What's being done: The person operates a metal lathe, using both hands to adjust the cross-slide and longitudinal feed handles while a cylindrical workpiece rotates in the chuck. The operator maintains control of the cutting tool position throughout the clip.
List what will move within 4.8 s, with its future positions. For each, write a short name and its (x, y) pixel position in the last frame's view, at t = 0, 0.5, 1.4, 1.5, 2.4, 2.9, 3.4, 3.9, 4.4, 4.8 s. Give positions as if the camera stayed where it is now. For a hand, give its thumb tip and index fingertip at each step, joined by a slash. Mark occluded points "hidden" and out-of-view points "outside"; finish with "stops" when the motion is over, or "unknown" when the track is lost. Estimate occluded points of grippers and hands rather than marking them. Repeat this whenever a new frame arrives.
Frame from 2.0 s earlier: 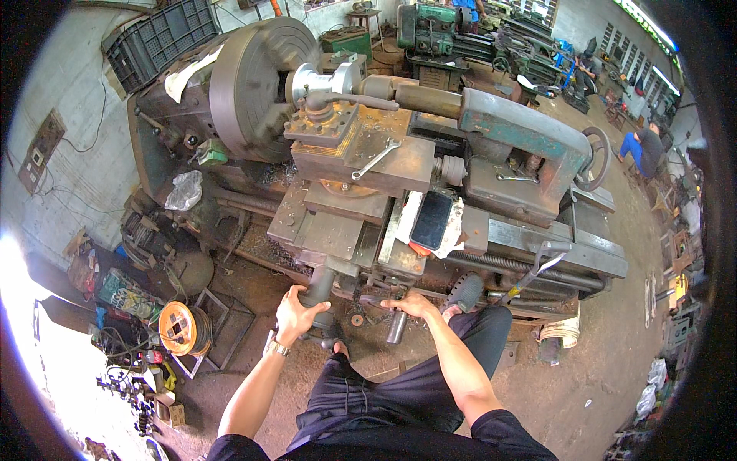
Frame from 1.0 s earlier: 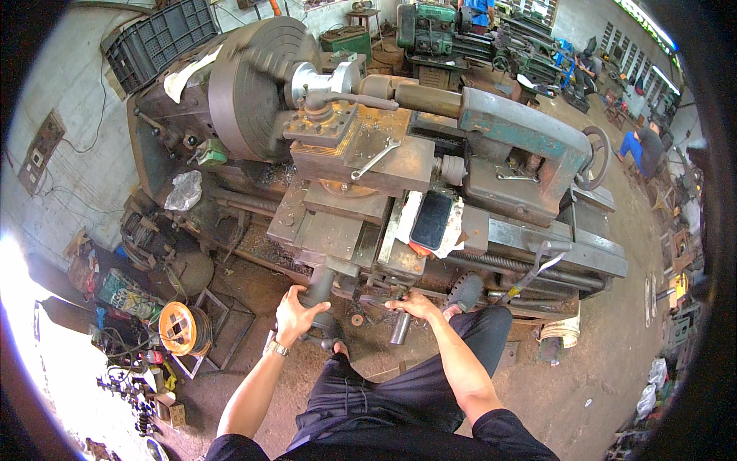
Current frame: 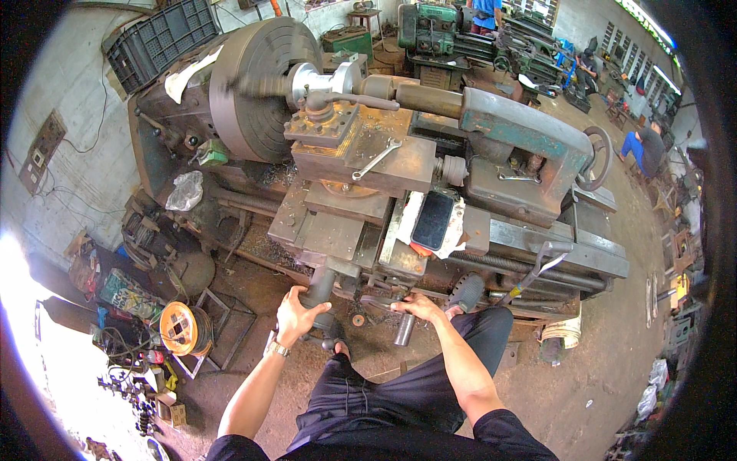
right hand: (392, 308)/(399, 306) (394, 307)/(398, 308) (394, 308)/(399, 305) (388, 308)/(395, 307) (371, 305)/(389, 304) (373, 305)/(393, 311) (377, 307)/(395, 313) stops

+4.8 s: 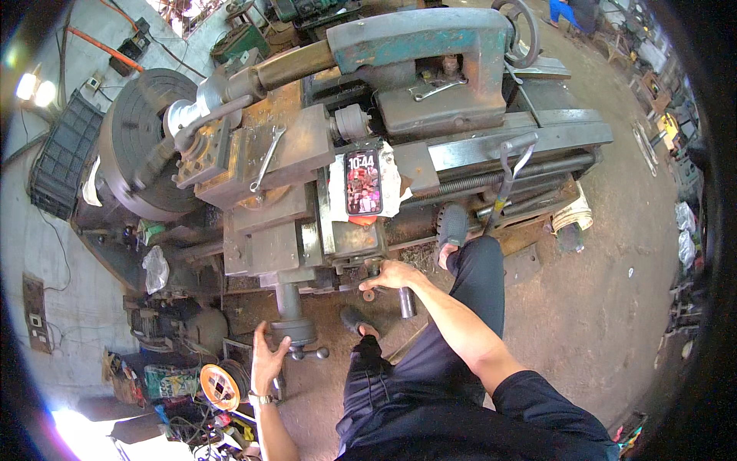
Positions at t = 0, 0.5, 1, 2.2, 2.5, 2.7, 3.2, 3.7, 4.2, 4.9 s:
left hand: (289, 339)/(262, 322) (299, 335)/(273, 324) (298, 334)/(271, 323) (284, 369)/(279, 372) (282, 362)/(269, 353) (286, 346)/(270, 337) (300, 336)/(283, 328) (300, 333)/(285, 327) (304, 332)/(285, 330) (306, 330)/(282, 327)
right hand: (361, 290)/(384, 280) (366, 288)/(393, 283) (367, 287)/(395, 284) (372, 288)/(390, 281) (373, 288)/(391, 278) (374, 288)/(391, 281) (375, 285)/(391, 283) (378, 285)/(391, 285) (384, 282)/(391, 283) (369, 280)/(385, 278)

